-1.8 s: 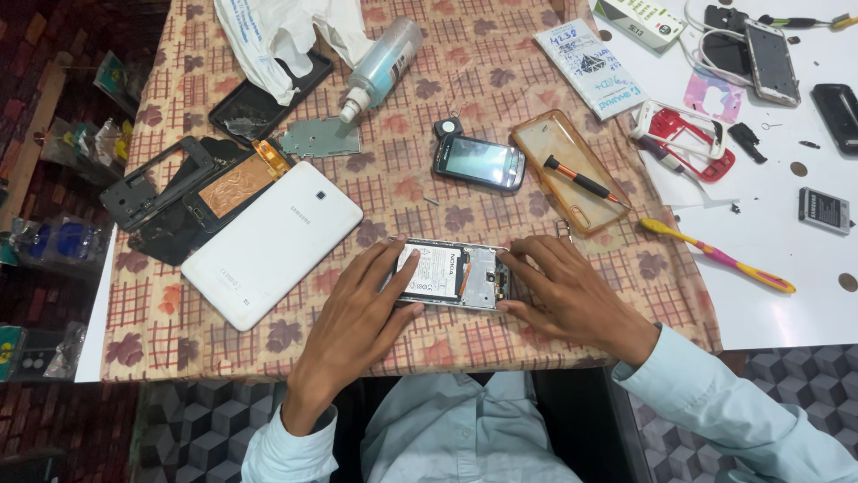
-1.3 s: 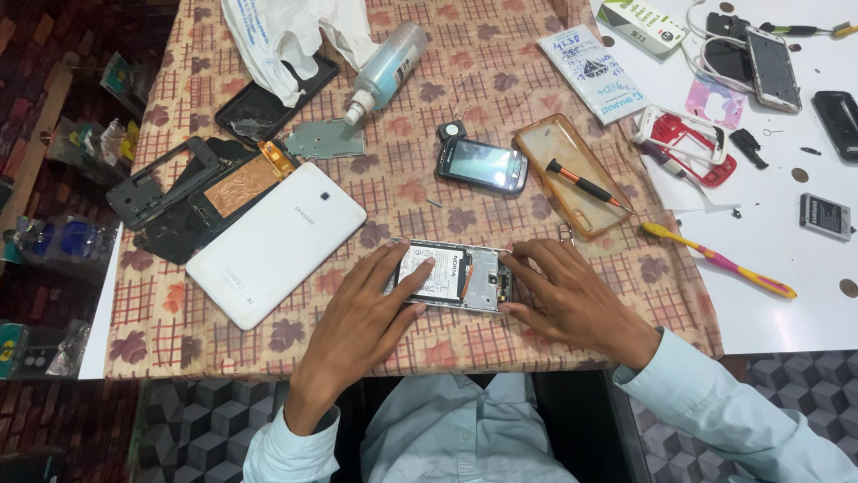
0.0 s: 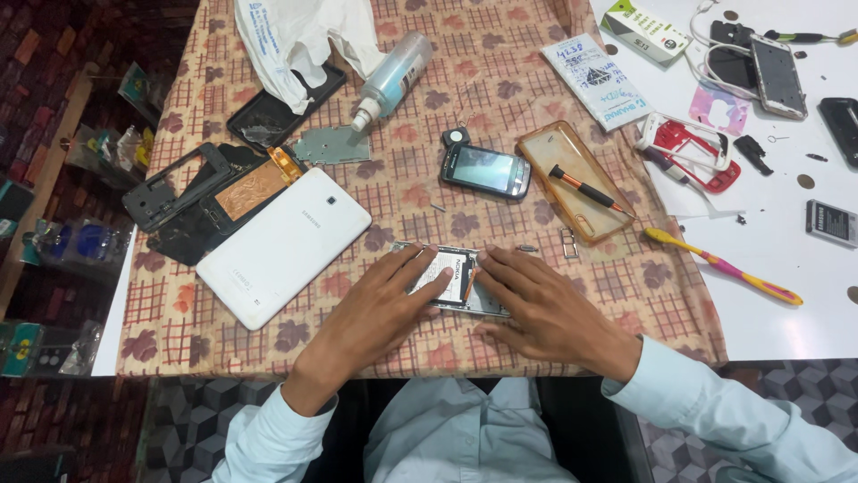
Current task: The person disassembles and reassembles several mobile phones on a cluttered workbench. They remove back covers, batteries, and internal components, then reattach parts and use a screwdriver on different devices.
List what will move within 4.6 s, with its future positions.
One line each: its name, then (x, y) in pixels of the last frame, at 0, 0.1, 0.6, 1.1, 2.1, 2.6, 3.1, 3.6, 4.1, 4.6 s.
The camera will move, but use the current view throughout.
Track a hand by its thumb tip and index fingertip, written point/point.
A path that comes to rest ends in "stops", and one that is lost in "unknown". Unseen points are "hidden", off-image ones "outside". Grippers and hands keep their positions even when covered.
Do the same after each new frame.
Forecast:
opened Nokia smartphone: (452, 279) (451, 279) (451, 277) (449, 275) (450, 267) (450, 265) (450, 268) (450, 268) (450, 267) (443, 246)
left hand: (434, 312)/(447, 271) (434, 314)/(447, 271) (427, 311)/(454, 281) (426, 308)/(454, 278) (432, 304)/(448, 274) (434, 305)/(449, 272) (433, 304)/(452, 271) (425, 309)/(426, 260) (421, 304)/(422, 257) (406, 266)/(414, 236)
right hand: (481, 330)/(479, 271) (481, 323)/(480, 270) (481, 320)/(481, 275) (489, 318)/(484, 274) (517, 312)/(502, 278) (520, 314)/(501, 277) (518, 311)/(502, 279) (511, 311)/(502, 279) (496, 307)/(485, 259) (489, 270)/(478, 239)

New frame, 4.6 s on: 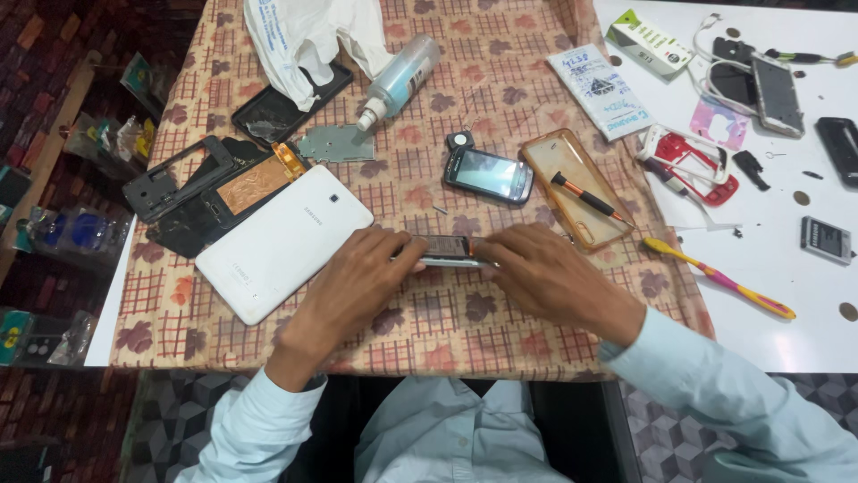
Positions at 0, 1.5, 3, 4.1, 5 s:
opened Nokia smartphone: (446, 252) (455, 238) (446, 283) (440, 278) (440, 278)
thin metal shield plate: (337, 144) (337, 144) (337, 144) (339, 143) (375, 180)
left hand: (409, 271)/(418, 241) (416, 237)/(406, 213) (409, 331)/(408, 280) (329, 163)/(320, 143) (358, 183)/(371, 166)
right hand: (491, 277)/(481, 246) (463, 226)/(467, 201) (555, 270)/(547, 255) (520, 279)/(511, 264) (530, 276)/(518, 256)

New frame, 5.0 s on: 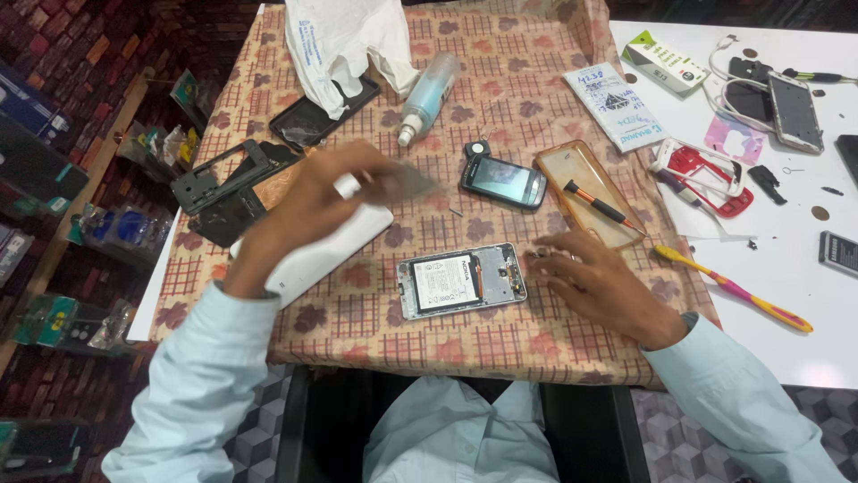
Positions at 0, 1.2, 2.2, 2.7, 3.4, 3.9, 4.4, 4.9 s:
thin metal shield plate: (405, 182) (461, 263) (466, 284) (457, 285) (456, 264) (456, 273) stops
left hand: (389, 186)/(401, 171) (467, 302)/(476, 209) (451, 321)/(474, 274) (443, 318)/(444, 271) (431, 276)/(435, 270) (439, 262)/(438, 251) (431, 262)/(435, 244) (450, 316)/(447, 254)
right hand: (547, 283)/(536, 263) (491, 325)/(498, 295) (491, 316)/(484, 286) (490, 313)/(486, 280) (495, 275)/(491, 265) (501, 265)/(497, 250) (501, 269)/(497, 246) (492, 265)/(487, 244)

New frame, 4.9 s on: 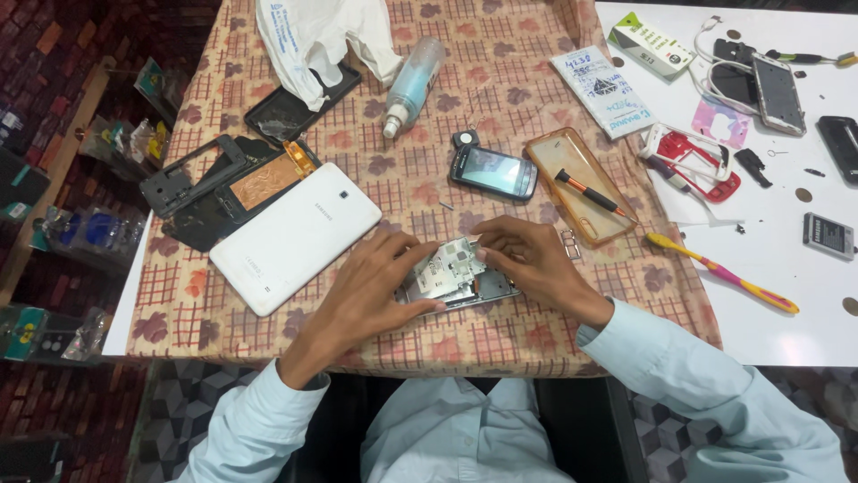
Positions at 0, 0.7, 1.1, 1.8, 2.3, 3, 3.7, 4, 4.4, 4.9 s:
thin metal shield plate: (446, 267) (424, 263) (439, 276) (445, 277) (443, 277) (439, 278) stops
left hand: (437, 310)/(431, 245) (419, 290)/(410, 241) (431, 306)/(423, 257) (437, 304)/(437, 265) (434, 306)/(429, 266) (424, 311)/(419, 270) (409, 316)/(400, 279) (407, 313)/(400, 278) (411, 311)/(402, 275) (411, 310)/(404, 269)
right hand: (478, 255)/(472, 233) (484, 304)/(478, 266) (490, 305)/(478, 267) (496, 296)/(484, 275) (493, 292)/(484, 275) (493, 291)/(483, 277) (493, 285)/(480, 271) (491, 286)/(480, 274) (486, 291)/(475, 270) (486, 292)/(476, 274)

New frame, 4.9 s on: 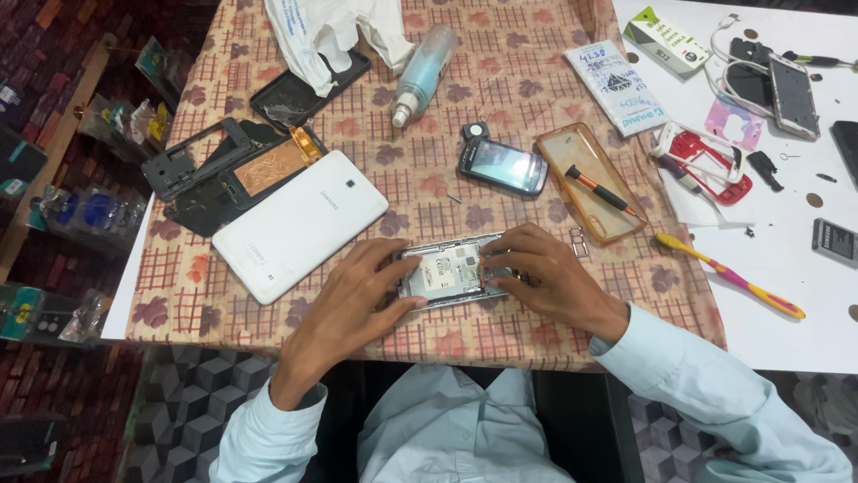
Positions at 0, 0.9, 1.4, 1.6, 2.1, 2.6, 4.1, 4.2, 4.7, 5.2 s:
thin metal shield plate: (444, 271) (445, 269) (431, 231) (424, 219) (416, 146) (427, 153) (432, 159) stops
left hand: (419, 303)/(413, 261) (415, 300)/(417, 268) (403, 231)/(406, 215) (386, 196)/(384, 199) (381, 117)/(389, 139) (408, 163)/(402, 164) (453, 312)/(449, 244) (453, 311)/(448, 253) (459, 306)/(466, 210) (397, 277)/(382, 193)
right hand: (495, 285)/(486, 267) (493, 286)/(484, 265) (500, 273)/(490, 243) (510, 271)/(503, 249) (506, 291)/(496, 262) (505, 294)/(495, 264) (515, 299)/(520, 269) (514, 300)/(519, 269) (509, 290)/(511, 253) (506, 312)/(490, 248)

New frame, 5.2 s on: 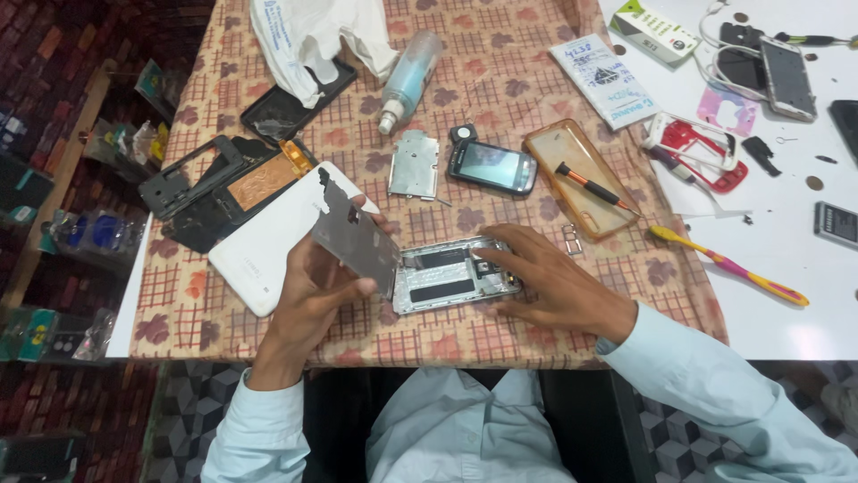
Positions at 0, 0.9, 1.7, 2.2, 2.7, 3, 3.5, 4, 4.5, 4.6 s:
left hand: (380, 285)/(364, 203) (404, 298)/(386, 213) (436, 310)/(422, 220) (412, 310)/(402, 227) (441, 316)/(450, 241) (450, 316)/(460, 243) (410, 319)/(402, 237) (402, 321)/(390, 251) stops
right hand: (497, 315)/(476, 252) (493, 311)/(476, 258) (493, 311)/(477, 257) (491, 312)/(475, 256) (518, 298)/(490, 245) (510, 312)/(488, 248) (501, 312)/(482, 255) (498, 306)/(476, 259) (490, 303)/(468, 257) (491, 301)/(469, 258)

